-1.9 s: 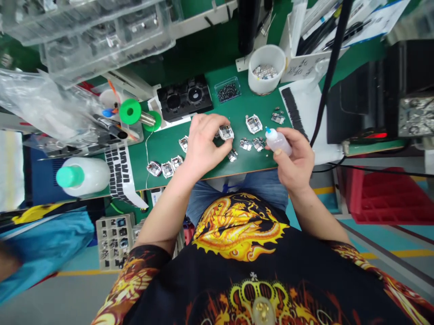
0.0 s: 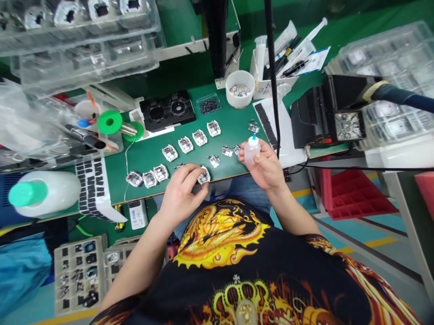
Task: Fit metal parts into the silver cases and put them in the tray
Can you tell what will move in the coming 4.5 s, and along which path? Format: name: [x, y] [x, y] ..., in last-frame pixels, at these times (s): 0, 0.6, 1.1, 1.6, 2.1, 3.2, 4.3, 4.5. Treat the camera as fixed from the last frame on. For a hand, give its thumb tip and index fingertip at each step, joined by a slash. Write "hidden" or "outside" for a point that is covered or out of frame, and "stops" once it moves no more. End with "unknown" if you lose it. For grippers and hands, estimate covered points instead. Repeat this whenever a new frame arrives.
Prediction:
small glue bottle with blue tip: [252, 152] [247, 154] [248, 150] [238, 161] [233, 174] [229, 174] stops
right hand: [253, 155]/[251, 142] [248, 158]/[246, 145] [250, 153]/[246, 142] [236, 169]/[236, 153] [230, 180]/[225, 170] [228, 180]/[221, 172] stops

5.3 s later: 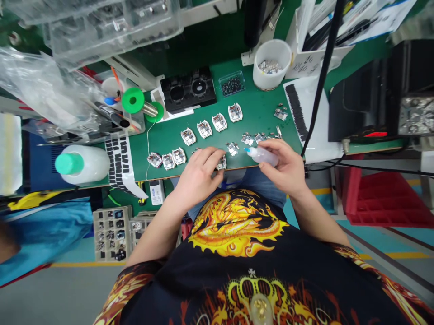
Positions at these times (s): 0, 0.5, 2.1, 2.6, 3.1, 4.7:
small glue bottle with blue tip: [263, 156] [258, 114] hidden hidden hidden [194, 138]
silver watch case: [221, 162] [221, 162] [213, 143] stops
silver watch case: [137, 226] [137, 226] [137, 226] [137, 226] [136, 222] [37, 223]
left hand: [220, 168]/[227, 154] [221, 167]/[226, 156] [195, 192]/[199, 200] [147, 210]/[158, 209] [140, 221]/[136, 221] [69, 222]/[14, 216]
right hand: [258, 162]/[259, 145] [255, 117]/[260, 99] [221, 180]/[223, 179] unknown

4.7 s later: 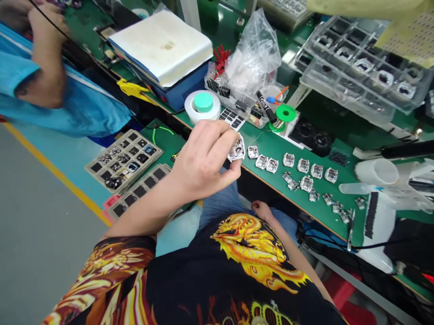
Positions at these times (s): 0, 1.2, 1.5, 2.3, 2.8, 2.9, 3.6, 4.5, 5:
silver watch case: [236, 149] [244, 156] [246, 159] [245, 163] [242, 165] [241, 165] [239, 166] [182, 147] [153, 173]
left hand: [227, 159]/[246, 139] [236, 164]/[255, 149] [238, 168]/[255, 153] [240, 173]/[256, 157] [239, 175]/[250, 161] [238, 175]/[249, 161] [237, 175]/[245, 161] [184, 152]/[182, 144] [158, 175]/[153, 170]

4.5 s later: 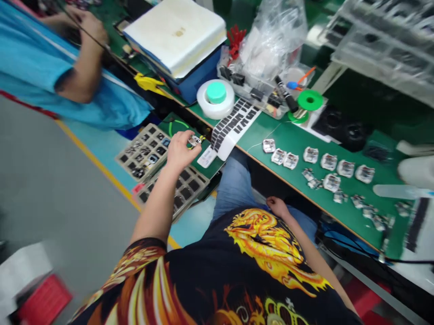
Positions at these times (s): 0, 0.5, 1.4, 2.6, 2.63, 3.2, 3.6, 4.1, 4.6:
silver watch case: [195, 141] [169, 166] [179, 169] stops
silver watch case: [269, 145] [269, 145] [269, 145] [272, 141] [275, 146] [308, 177] [307, 179] [301, 188] [296, 193]
metal tweezers: [387, 238] [387, 238] [387, 238] [399, 235] [395, 234] [394, 246] [384, 238] [391, 228] [383, 231]
left hand: [197, 145]/[194, 137] [173, 168]/[169, 162] [256, 151]/[259, 144] [274, 152]/[271, 134] [277, 157]/[273, 137] [306, 190]/[306, 169] [306, 193]/[307, 171] [303, 192]/[300, 178] [304, 197]/[297, 188]
right hand: [263, 202]/[265, 200] [265, 201]/[264, 201] [261, 202]/[262, 199] [371, 244]/[373, 237] [374, 246]/[380, 240] [393, 265]/[390, 254] [390, 254]/[388, 245] [389, 228]/[374, 217] [363, 222]/[355, 221]

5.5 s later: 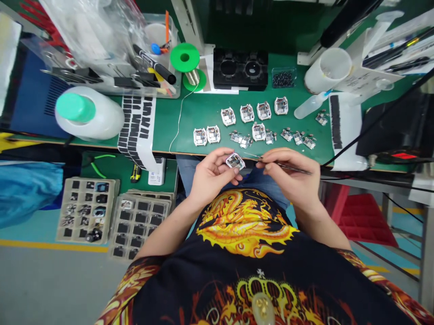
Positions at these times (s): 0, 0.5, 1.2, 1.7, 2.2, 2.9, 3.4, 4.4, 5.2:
silver watch case: [235, 162] [229, 161] [226, 162] [226, 161] [227, 159] [226, 157] [225, 155] [175, 130] [175, 131]
silver watch case: [200, 136] [200, 136] [200, 136] [200, 136] [200, 136] [200, 136] [200, 136] [200, 136] [206, 147]
metal tweezers: [277, 164] [270, 170] [262, 173] [261, 176] [261, 177] [245, 178] [240, 169] [250, 177] [261, 176]
left hand: [241, 170]/[233, 152] [241, 173]/[232, 149] [233, 170]/[229, 149] [232, 168]/[228, 148] [232, 167]/[226, 146] [229, 162]/[225, 145] [227, 162]/[223, 143] [193, 138]/[177, 116] [209, 156]/[207, 136]
right hand: [266, 164]/[265, 162] [257, 169]/[255, 167] [249, 172]/[245, 170] [248, 173]/[244, 171] [248, 172]/[243, 168] [239, 174]/[231, 167] [237, 175]/[229, 166] [245, 177]/[237, 169] [248, 173]/[243, 167]

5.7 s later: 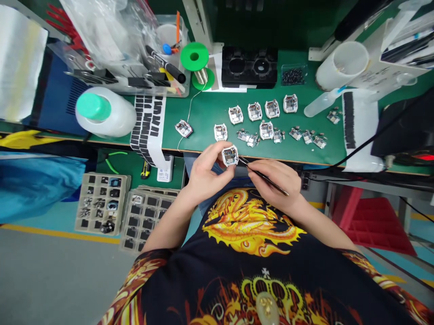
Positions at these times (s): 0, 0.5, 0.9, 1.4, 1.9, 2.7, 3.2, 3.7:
metal tweezers: [265, 178] [263, 178] [262, 178] [262, 179] [262, 179] [261, 178] [262, 180] [253, 181]
right hand: [251, 174]/[247, 168] [249, 175]/[245, 169] [249, 175]/[245, 169] [250, 175]/[245, 170] [250, 176]/[245, 171] [250, 174]/[244, 169] [249, 175]/[243, 170] [246, 177]/[238, 171]

